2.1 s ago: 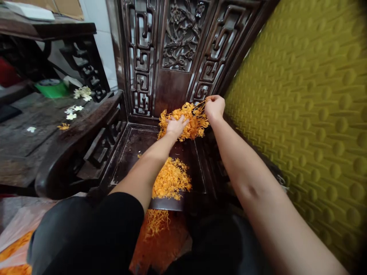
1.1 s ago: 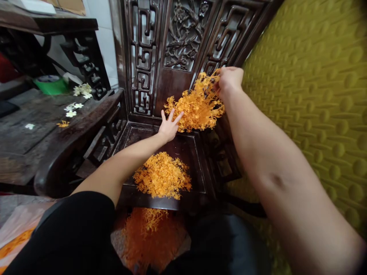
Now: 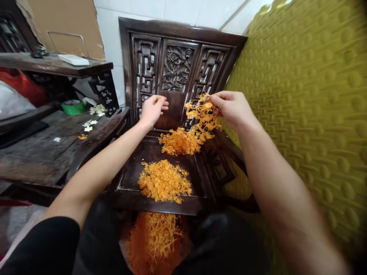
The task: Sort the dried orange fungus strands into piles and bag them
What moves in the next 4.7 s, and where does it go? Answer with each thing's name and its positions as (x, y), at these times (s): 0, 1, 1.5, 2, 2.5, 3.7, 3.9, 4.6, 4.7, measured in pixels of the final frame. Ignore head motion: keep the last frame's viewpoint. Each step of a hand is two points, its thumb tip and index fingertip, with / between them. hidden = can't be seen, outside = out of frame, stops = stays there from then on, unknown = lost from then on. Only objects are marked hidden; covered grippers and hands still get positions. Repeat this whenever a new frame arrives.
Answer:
branching orange sprig: (202, 115) (197, 213) (186, 193) (184, 183) (212, 187) (163, 204) (167, 209) (199, 228) (195, 211)
left hand: (163, 99)/(167, 100) (184, 183)/(182, 175) (170, 186)/(172, 173) (179, 192)/(171, 180) (176, 209)/(179, 205) (156, 163)/(155, 173) (169, 169)/(165, 175) (183, 156)/(174, 165) (191, 163)/(185, 173)
right hand: (211, 98)/(207, 103) (200, 177)/(193, 187) (210, 173)/(210, 171) (201, 178)/(202, 177) (233, 203)/(231, 197) (165, 202)/(173, 195) (169, 197)/(165, 201) (212, 208)/(204, 206) (207, 193)/(200, 194)

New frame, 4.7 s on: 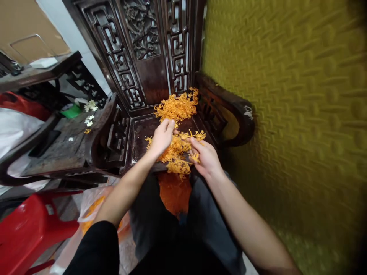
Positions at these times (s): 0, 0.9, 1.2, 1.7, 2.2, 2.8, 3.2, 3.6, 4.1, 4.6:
branching orange sprig: (185, 153) (176, 144) (174, 152) (178, 152) (181, 157) (184, 151) (186, 150) (191, 139) (197, 139) (200, 138)
left hand: (176, 120)/(174, 130) (165, 134)/(165, 130) (177, 133)/(181, 128) (175, 143)/(176, 143) (163, 130)/(164, 129) (190, 143)/(188, 142) (160, 111)/(157, 117) (191, 146)/(182, 145) (171, 133)/(170, 132) (190, 141)/(193, 140)
right hand: (190, 136)/(188, 141) (174, 135)/(177, 139) (170, 146)/(172, 146) (173, 144)/(173, 145) (178, 148)/(184, 155) (180, 145)/(183, 131) (185, 142)/(188, 135) (188, 140)/(194, 131) (197, 137)/(204, 134) (202, 134)/(209, 134)

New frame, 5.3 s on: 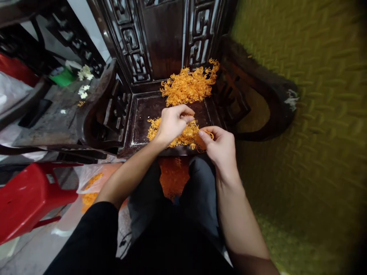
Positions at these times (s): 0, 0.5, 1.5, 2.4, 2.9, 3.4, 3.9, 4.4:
branching orange sprig: (200, 138) (203, 138) (191, 146) (198, 143) (195, 149) (195, 141) (202, 144) (200, 145)
left hand: (191, 119)/(193, 116) (180, 113)/(181, 112) (200, 125)/(209, 123) (179, 119)/(187, 106) (200, 133)/(201, 125) (195, 121)/(195, 124) (172, 114)/(175, 112) (207, 142)/(206, 123)
right hand: (198, 131)/(198, 131) (211, 130)/(214, 133) (206, 127)/(207, 128) (207, 124)/(214, 133) (201, 124)/(211, 135) (204, 126)/(211, 133) (214, 125)/(220, 133) (215, 125)/(218, 133)

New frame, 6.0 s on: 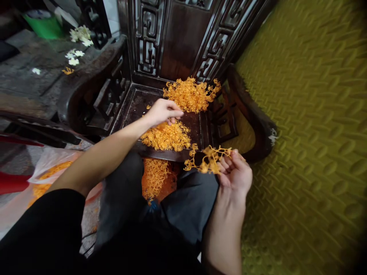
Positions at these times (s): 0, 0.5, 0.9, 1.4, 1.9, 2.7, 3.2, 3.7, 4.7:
branching orange sprig: (208, 159) (204, 156) (211, 155) (207, 156) (210, 155) (211, 157) (214, 155) (213, 156) (220, 151)
left hand: (185, 117)/(184, 118) (206, 144)/(209, 134) (178, 114)/(178, 115) (206, 140)/(201, 130) (194, 137)/(193, 137) (205, 142)/(205, 143) (206, 168)/(208, 167) (175, 111)/(174, 112) unknown
right hand: (230, 148)/(234, 159) (225, 144)/(225, 153) (238, 146)/(237, 160) (233, 146)/(232, 158) (239, 147)/(236, 161) (240, 149)/(237, 163) (234, 144)/(231, 159) (239, 147)/(237, 161) (247, 149)/(245, 162)

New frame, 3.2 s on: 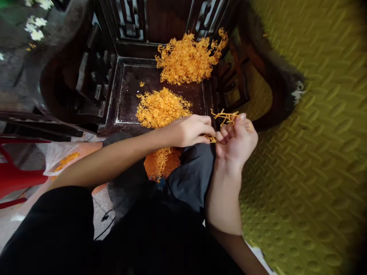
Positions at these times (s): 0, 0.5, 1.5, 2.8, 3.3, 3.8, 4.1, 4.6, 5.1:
branching orange sprig: (219, 126) (218, 127) (227, 120) (224, 123) (235, 129) (230, 131) (229, 133) (228, 134) (232, 125)
left hand: (210, 141)/(213, 141) (170, 82)/(169, 84) unknown
right hand: (243, 109)/(239, 128) (249, 112)/(246, 129) (261, 113)/(256, 129) (254, 118)/(250, 133) (274, 126)/(269, 140) (266, 124)/(265, 134) (264, 129)/(261, 139) (271, 132)/(264, 141) unknown

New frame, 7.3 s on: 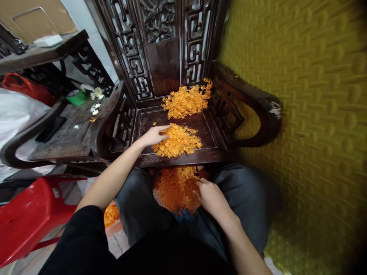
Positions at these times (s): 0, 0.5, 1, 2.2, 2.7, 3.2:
clear plastic bag of orange strands: (110, 214) (110, 214) (110, 214) (110, 214) (90, 217) (79, 229)
left hand: (167, 135)/(171, 126) (163, 121)/(160, 121) (159, 123)/(158, 120) (178, 149)/(169, 132) (101, 194)/(94, 195) (138, 187)/(136, 181)
right hand: (197, 189)/(196, 189) (198, 163)/(201, 156) (182, 149)/(190, 131) (172, 139)/(178, 126) unknown

